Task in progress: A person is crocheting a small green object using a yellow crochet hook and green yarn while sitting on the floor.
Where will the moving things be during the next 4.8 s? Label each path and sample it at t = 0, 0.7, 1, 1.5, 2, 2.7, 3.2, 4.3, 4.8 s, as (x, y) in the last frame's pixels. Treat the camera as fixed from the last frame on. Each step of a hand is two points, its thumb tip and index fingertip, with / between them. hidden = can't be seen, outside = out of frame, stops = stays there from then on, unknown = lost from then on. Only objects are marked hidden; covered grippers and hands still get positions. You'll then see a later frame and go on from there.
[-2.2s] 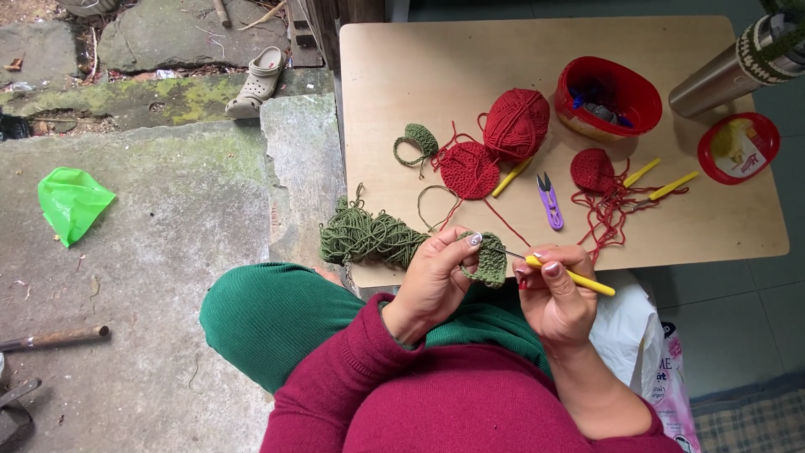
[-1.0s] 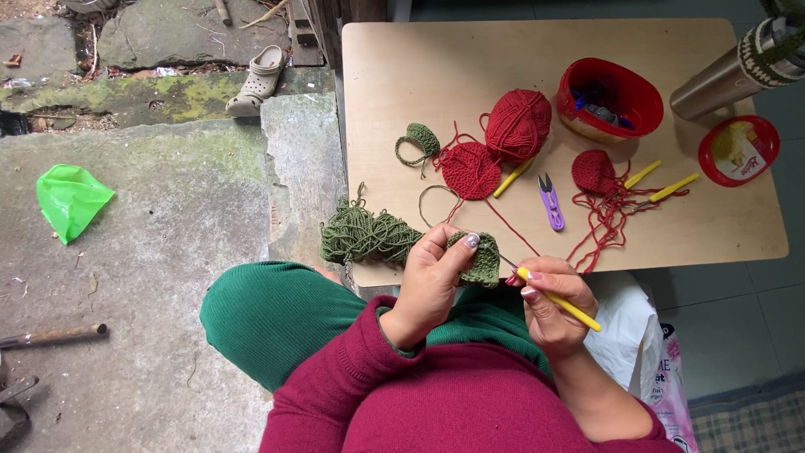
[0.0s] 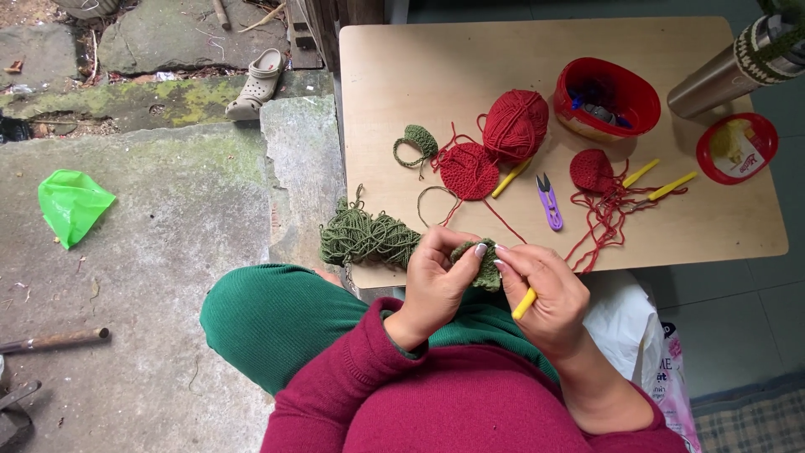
yellow crochet hook: (530, 293) (506, 292) (529, 277) (532, 268) (529, 273) (527, 275) (510, 293) (537, 297) (556, 269)
green crocheted piece with loop: (482, 263) (474, 268) (476, 259) (480, 266) (480, 269) (481, 268) (476, 275) (512, 258) (512, 238)
left hand: (480, 248)/(474, 242) (473, 250)/(452, 221) (473, 243)/(451, 213) (483, 253)/(458, 213) (478, 249)/(458, 208) (490, 258)/(472, 216) (477, 250)/(458, 209) (496, 259)/(486, 270) (499, 264)/(490, 253)
right hand: (499, 259)/(495, 253) (498, 259)/(497, 255) (496, 257)/(504, 251) (489, 252)/(498, 252) (489, 262)/(502, 268) (492, 254)/(501, 257) (481, 270)/(482, 277) (515, 268)/(517, 273) (523, 253)/(518, 250)

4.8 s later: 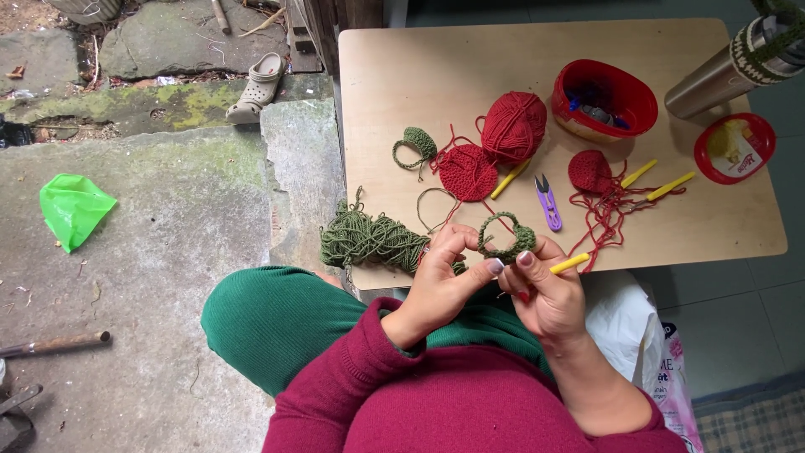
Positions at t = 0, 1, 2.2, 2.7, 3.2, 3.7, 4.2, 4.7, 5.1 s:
yellow crochet hook: (553, 269) (555, 265) (550, 288) (531, 311) (548, 309) (554, 346) (566, 322) (566, 334) (580, 327)
green crocheted piece with loop: (509, 239) (520, 251) (500, 274) (503, 276) (513, 268) (525, 260) (521, 261) (517, 271) (521, 281)
left hand: (497, 265)/(488, 254) (482, 263)/(480, 226) (489, 272)/(492, 276) (489, 264)/(491, 270) (494, 272)/(496, 275) (504, 267)/(498, 266) (506, 258)/(502, 266) (504, 258)/(504, 252) (512, 263)/(507, 261)
right hand: (521, 253)/(516, 251) (541, 242)/(527, 259) (526, 262)/(521, 265) (492, 283)/(508, 278) (504, 285)/(539, 274) (540, 356)/(538, 333) (547, 313)/(549, 302) (544, 316)/(560, 315) (561, 310)/(567, 303)

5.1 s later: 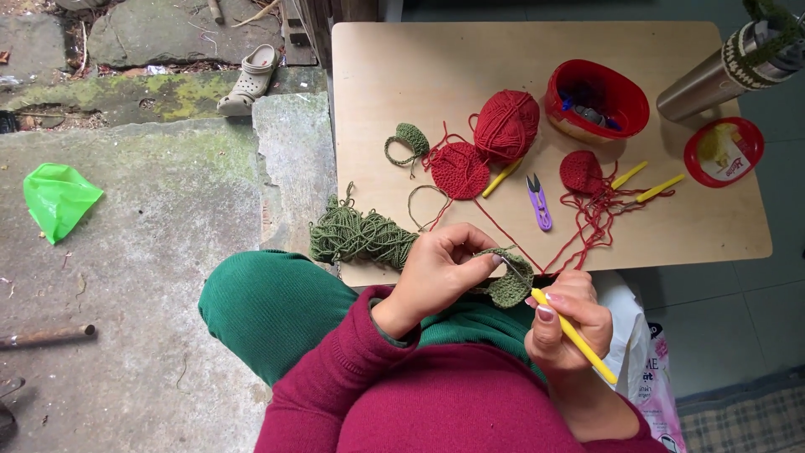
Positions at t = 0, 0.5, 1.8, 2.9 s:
yellow crochet hook: (563, 325) (575, 322) (578, 340) (570, 360)
green crocheted piece with loop: (507, 278) (505, 274) (522, 286) (531, 298)
left hand: (498, 260)/(494, 258) (500, 258)/(505, 258) (515, 275)/(518, 264) (503, 304)/(508, 299)
right hand: (546, 308)/(551, 300) (557, 300)/(555, 295) (563, 325)/(561, 314) (557, 354)/(560, 350)

